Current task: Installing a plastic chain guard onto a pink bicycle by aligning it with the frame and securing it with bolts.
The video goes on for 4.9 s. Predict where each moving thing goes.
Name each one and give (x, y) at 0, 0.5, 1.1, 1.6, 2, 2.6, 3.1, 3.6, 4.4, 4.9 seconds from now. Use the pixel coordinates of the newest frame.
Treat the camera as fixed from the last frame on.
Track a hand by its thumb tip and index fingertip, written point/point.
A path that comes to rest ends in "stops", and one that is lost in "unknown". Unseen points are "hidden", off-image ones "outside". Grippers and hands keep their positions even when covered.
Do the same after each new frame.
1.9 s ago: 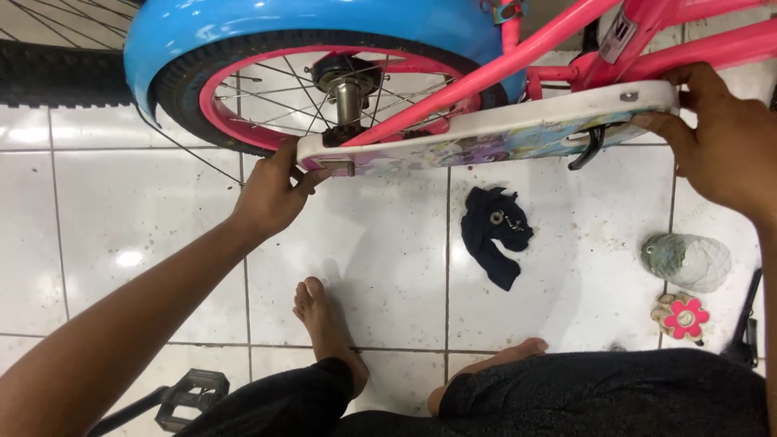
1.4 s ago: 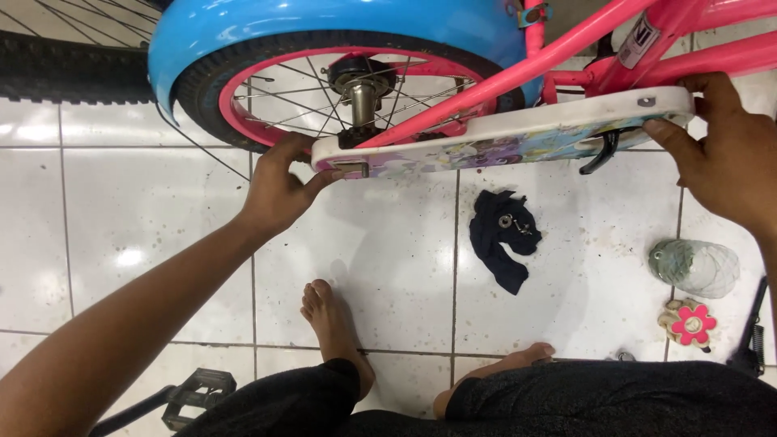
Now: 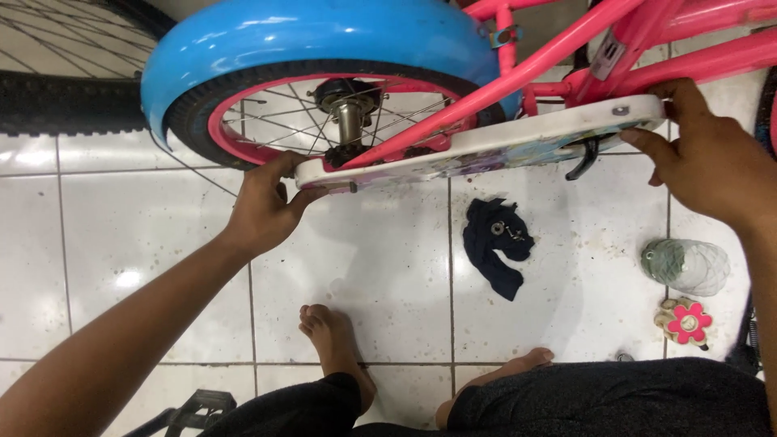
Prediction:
white plastic chain guard with colorful print: (486, 147) (493, 157) (496, 162) (493, 153) (509, 159) (516, 175) (494, 151) (517, 143) (543, 127) (537, 127)
left hand: (320, 192)/(315, 169) (328, 214)/(316, 196) (343, 231)/(325, 214) (327, 204)/(320, 179) (338, 217)/(337, 183) (364, 241)/(348, 241) (338, 202)/(337, 177) (342, 190)/(335, 165) (338, 159)/(348, 143) (349, 161)/(343, 151)
right hand: (636, 137)/(666, 96) (638, 139)/(660, 101) (641, 140)/(661, 99) (641, 136)/(671, 100) (646, 133)/(671, 100) (652, 133)/(666, 94) (648, 128)/(669, 99) (659, 132)/(669, 97) (656, 120)/(659, 95) (635, 116)/(649, 80)

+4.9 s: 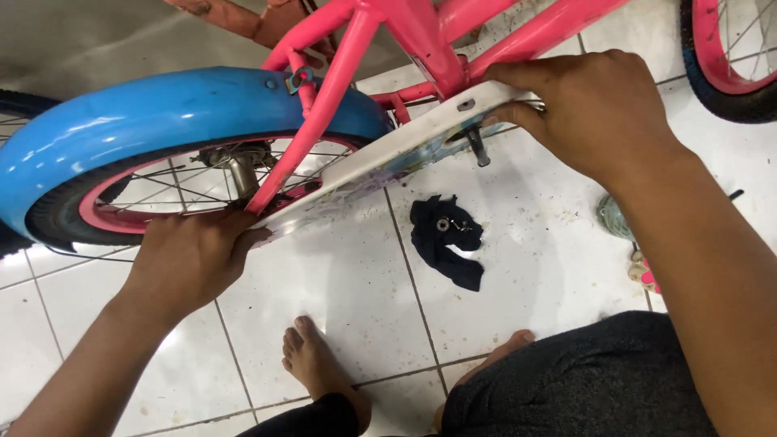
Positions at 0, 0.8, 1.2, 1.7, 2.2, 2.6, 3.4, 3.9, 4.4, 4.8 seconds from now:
white plastic chain guard with colorful print: (388, 161) (386, 164) (410, 160) (412, 200) (425, 214) (425, 216) (420, 231) stops
dark metal bicycle chain: (341, 191) (341, 191) (341, 191) (341, 191) (341, 191) (341, 191) (398, 166) (420, 176) (423, 164) (417, 159)
small silver bolt: hidden hidden hidden (546, 182) (533, 191) (522, 191) (507, 207) hidden hidden hidden
left hand: (249, 232)/(245, 222) (417, 187)/(409, 131) (447, 170)/(430, 138) (452, 243)/(453, 218) (446, 234)/(455, 223) (422, 256)/(434, 235) (486, 200)/(482, 177) (521, 169)/(521, 144) (472, 220)/(495, 182) (475, 206)/(479, 204)
right hand: (498, 112)/(501, 72) (480, 144)/(477, 97) (501, 158)/(492, 107) (536, 213)/(524, 201) (525, 214)/(522, 209) (522, 209)/(518, 210) (503, 216)/(496, 200) (512, 170)/(507, 163) (517, 189)/(509, 185) (527, 186)/(515, 178)

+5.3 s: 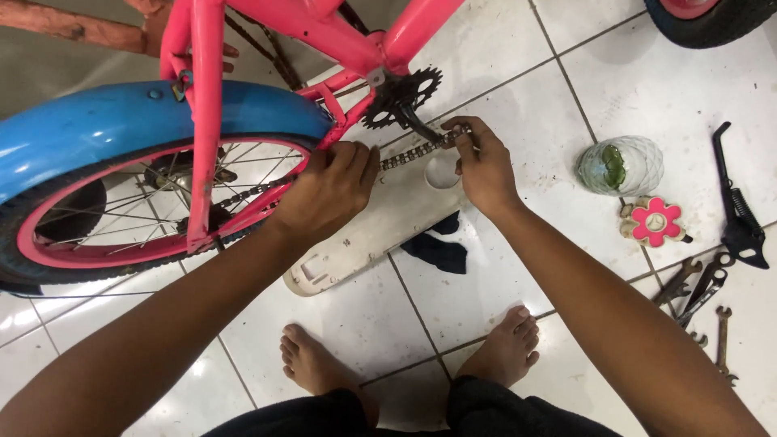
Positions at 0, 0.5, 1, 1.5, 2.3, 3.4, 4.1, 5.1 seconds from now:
dark metal bicycle chain: (386, 163) (374, 152) (367, 125) (358, 110) (362, 106) (356, 122) (320, 132) (294, 144)
left hand: (358, 164)/(369, 152) (366, 157)/(364, 147) (369, 111)/(355, 102) (360, 88)/(348, 83) (371, 95)/(360, 87) (370, 106)/(356, 89) (355, 221)/(364, 201) (302, 244)/(284, 215)
right hand: (462, 130)/(444, 129) (447, 123)/(440, 111) (447, 85)/(449, 74) (441, 56)/(444, 49) (449, 74)/(442, 55) (438, 100)/(436, 85) (429, 94)/(433, 83) (303, 207)/(291, 199)

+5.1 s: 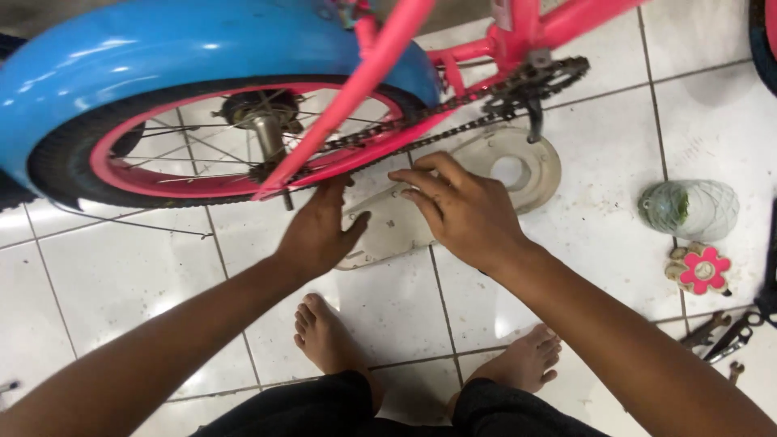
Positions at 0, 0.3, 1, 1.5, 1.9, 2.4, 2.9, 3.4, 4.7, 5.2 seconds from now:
white plastic chain guard with colorful print: (443, 198) (443, 198) (443, 198) (443, 198) (443, 198) (451, 195) (469, 187) (465, 196) (451, 139) (449, 131)
dark metal bicycle chain: (419, 119) (419, 119) (398, 118) (417, 123) (427, 117) stops
small silver bolt: hidden hidden (356, 211) (374, 220) (432, 217) (500, 208) (573, 199) hidden hidden hidden
left hand: (363, 221)/(349, 184) (332, 198)/(331, 189) (293, 189)/(283, 174) (313, 199)/(279, 176) (412, 249)/(409, 230) (414, 236)/(417, 238) (428, 239)/(424, 251) (409, 254)/(410, 260) (340, 187)/(334, 165) (341, 185)/(325, 162)
right hand: (410, 189)/(397, 177) (382, 216)/(366, 190) (333, 200)/(336, 180) (358, 190)/(362, 172) (421, 221)/(414, 186) (533, 218)/(553, 194) (585, 156)/(559, 173) (579, 149)/(557, 176) (574, 114)/(610, 55) (574, 100)/(604, 50)

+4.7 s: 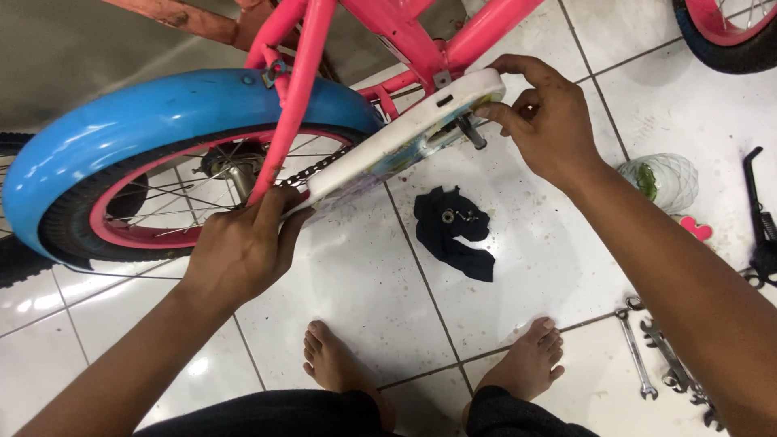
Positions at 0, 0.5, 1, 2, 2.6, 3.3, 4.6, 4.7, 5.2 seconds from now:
white plastic chain guard with colorful print: (382, 155) (381, 149) (382, 155) (363, 158) (357, 160) (369, 160) (375, 151) stops
left hand: (297, 210)/(288, 192) (302, 208)/(284, 192) (316, 204)/(306, 176) (315, 186)/(304, 155) (331, 189)/(330, 132) (345, 185)/(344, 130) (383, 157)/(410, 108) (381, 159)/(410, 108) (378, 153)/(408, 100)
right hand: (484, 116)/(495, 66) (481, 105)/(488, 63) (489, 110)/(495, 65) (471, 88)/(477, 47) (462, 88)/(460, 51) (470, 94)/(476, 53) (498, 91)/(450, 81) (500, 93)/(450, 82) (481, 87)/(457, 70)

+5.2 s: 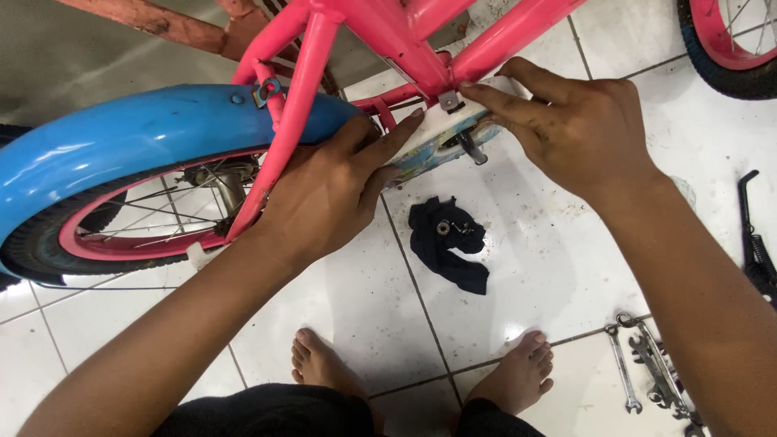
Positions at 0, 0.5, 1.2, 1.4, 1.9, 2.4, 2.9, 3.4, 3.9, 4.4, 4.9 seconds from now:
white plastic chain guard with colorful print: (376, 168) (379, 165) (373, 161) (371, 163) (369, 161) (353, 175) (356, 168) (333, 182) (306, 189) (316, 188) (317, 191)
left hand: (382, 170)/(417, 115) (385, 175)/(391, 129) (376, 160)/(384, 108) (380, 159)/(381, 108) (348, 180)/(369, 123) (310, 275)/(325, 256) (233, 269)/(218, 294) (218, 264)/(202, 244) (199, 263)/(183, 242) (200, 259)/(178, 242) (193, 263)/(173, 243)
right hand: (494, 101)/(470, 84) (496, 99)/(472, 92) (488, 99)/(463, 75) (484, 99)/(462, 75) (482, 102)/(468, 73) (472, 105)/(461, 63) (379, 191)/(332, 191) (306, 241)/(251, 249) (292, 239)/(239, 249) (304, 236)/(247, 250) (302, 244)/(253, 252)

